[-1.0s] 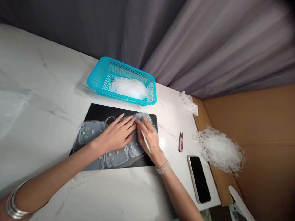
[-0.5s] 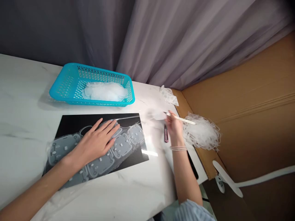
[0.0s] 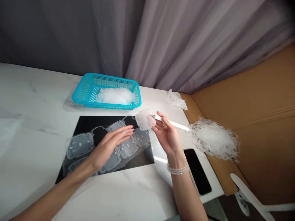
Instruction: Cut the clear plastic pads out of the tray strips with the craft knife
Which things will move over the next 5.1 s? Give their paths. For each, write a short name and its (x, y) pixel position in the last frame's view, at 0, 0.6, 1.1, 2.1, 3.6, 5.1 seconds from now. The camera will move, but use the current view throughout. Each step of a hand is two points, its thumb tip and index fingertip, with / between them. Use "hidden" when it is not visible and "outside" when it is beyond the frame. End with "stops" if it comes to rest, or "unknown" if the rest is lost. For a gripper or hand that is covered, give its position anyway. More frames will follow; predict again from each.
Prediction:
white craft knife: (171, 123) (165, 130) (156, 141) (156, 146) (180, 142) (148, 168)
clear plastic pad: (145, 120) (119, 133) (121, 135) (136, 131) (89, 83) hidden
left hand: (124, 129)/(131, 124) (100, 126)/(118, 123) (101, 127)/(121, 125) (107, 132)/(121, 129) (89, 91)/(92, 79) (129, 154)/(136, 144)
right hand: (163, 116)/(157, 114) (164, 120)/(152, 123) (136, 134)/(147, 138) (139, 133)/(150, 139) (175, 124)/(170, 122) (139, 152)/(133, 146)

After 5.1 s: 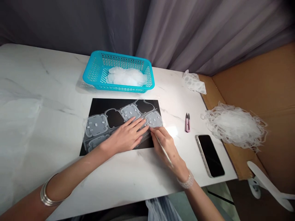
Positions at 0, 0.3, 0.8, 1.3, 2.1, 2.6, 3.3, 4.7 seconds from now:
white craft knife: (163, 149) (157, 148) (240, 135) (166, 152) (173, 130) (172, 131) (171, 131) (185, 129)
clear plastic pad: (153, 120) (153, 120) (207, 116) (139, 121) (134, 127) (135, 128) (137, 130) hidden
left hand: (142, 136)/(148, 126) (141, 135)/(146, 126) (140, 135)/(148, 126) (126, 113)/(140, 117) (121, 115)/(141, 121) (122, 116)/(142, 123) (124, 117)/(142, 123) (121, 75)/(126, 63)
right hand: (153, 134)/(146, 128) (150, 129)/(143, 122) (219, 119)/(217, 117) (148, 131)/(137, 121) (151, 123)/(162, 129) (149, 127)/(161, 129) (149, 124)/(161, 129) (178, 113)/(171, 119)

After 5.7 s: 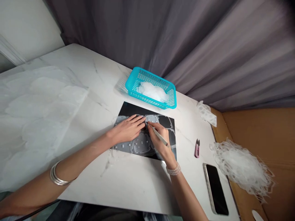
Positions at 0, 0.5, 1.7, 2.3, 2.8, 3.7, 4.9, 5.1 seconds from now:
white craft knife: (158, 134) (156, 133) (183, 135) (187, 161) (181, 140) (177, 134) (184, 142) (184, 142)
clear plastic pad: (152, 120) (152, 120) (160, 120) (160, 123) (146, 131) (153, 136) (151, 133) (152, 133)
left hand: (142, 131)/(148, 127) (141, 129)/(145, 124) (138, 129)/(146, 123) (153, 121)/(154, 127) (153, 129)/(151, 130) (162, 136)/(162, 137) (149, 125)/(155, 126) (146, 123)/(155, 127)
right hand: (149, 125)/(144, 121) (148, 124)/(143, 123) (174, 124)/(169, 120) (169, 139)/(161, 133) (166, 130)/(172, 134) (170, 125)/(175, 129) (165, 130)/(175, 135) (166, 130)/(174, 135)

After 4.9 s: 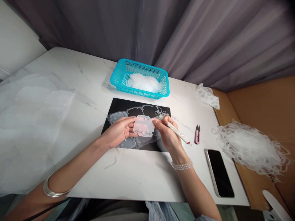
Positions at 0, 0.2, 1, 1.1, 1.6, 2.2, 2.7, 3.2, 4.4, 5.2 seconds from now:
white craft knife: (175, 130) (175, 130) (174, 138) (186, 134) (194, 132) (199, 132) (175, 140) (165, 144) (174, 140) (197, 135)
clear plastic pad: (144, 126) (144, 126) (140, 121) (140, 121) (140, 122) hidden hidden hidden hidden hidden
clear plastic pad: (157, 127) (157, 127) (157, 127) (157, 127) (157, 127) (157, 127) (157, 127) (157, 127) (157, 125) (162, 117)
left hand: (138, 118)/(145, 118) (135, 116)/(146, 119) (133, 110)/(144, 114) (133, 110)/(143, 113) (134, 113)/(143, 114) (141, 84)/(143, 71) (145, 140)/(154, 133) (145, 141)/(154, 134) (142, 138)/(151, 130) (142, 113)/(152, 117)
right hand: (155, 121)/(166, 125) (156, 120)/(166, 125) (157, 121)/(165, 130) (168, 116)/(175, 126) (184, 113)/(182, 120) (192, 115)/(190, 114) (161, 129)/(160, 124) (153, 131)/(149, 130) (166, 128)/(161, 125) (178, 122)/(173, 117)

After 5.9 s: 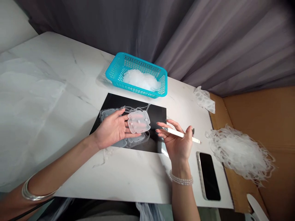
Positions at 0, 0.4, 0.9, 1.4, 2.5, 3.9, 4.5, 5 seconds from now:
white craft knife: (180, 134) (175, 133) (172, 134) (165, 141) (168, 133) (194, 144) (158, 141) (152, 142)
clear plastic tray strip: (124, 128) (124, 128) (124, 128) (124, 128) (124, 128) (145, 124) (140, 124) (139, 123)
clear plastic pad: (139, 122) (140, 125) (141, 128) (136, 126) hidden hidden hidden hidden
clear plastic pad: (138, 139) (138, 139) (138, 139) (138, 139) (138, 139) (150, 126) (149, 123) (149, 123)
left hand: (126, 108)/(141, 115) (128, 110)/(143, 118) (131, 112)/(145, 122) (127, 111)/(142, 116) (127, 110)/(135, 103) (163, 108)/(171, 104) (135, 135)/(143, 128) (135, 135)/(142, 129)
right hand: (192, 123)/(167, 121) (184, 121)/(163, 119) (178, 120)/(159, 119) (174, 122)/(149, 128) (169, 119)/(154, 119) (200, 133)/(182, 130) (146, 131)/(143, 130) (144, 132)/(140, 133)

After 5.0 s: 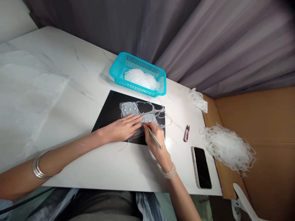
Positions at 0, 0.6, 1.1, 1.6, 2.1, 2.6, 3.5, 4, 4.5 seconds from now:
white craft knife: (153, 136) (148, 144) (208, 136) (188, 153) (178, 135) (177, 139) (185, 141) (176, 132) (177, 132)
clear plastic pad: (149, 120) (149, 120) (179, 122) (148, 124) (145, 128) (147, 129) (145, 130) (144, 127) (146, 126)
left hand: (137, 130)/(143, 126) (136, 130)/(142, 122) (135, 130)/(143, 124) (150, 112)/(155, 120) (151, 124)/(152, 124) (161, 130)/(156, 133) (154, 127)/(156, 123) (144, 119)/(152, 121) (141, 117)/(151, 121)
right hand: (146, 127)/(142, 129) (144, 127)/(140, 121) (191, 122)/(189, 120) (175, 130)/(157, 123) (160, 127)/(170, 130) (161, 127)/(172, 132) (161, 127)/(174, 134) (157, 123)/(167, 128) (159, 123)/(169, 129)

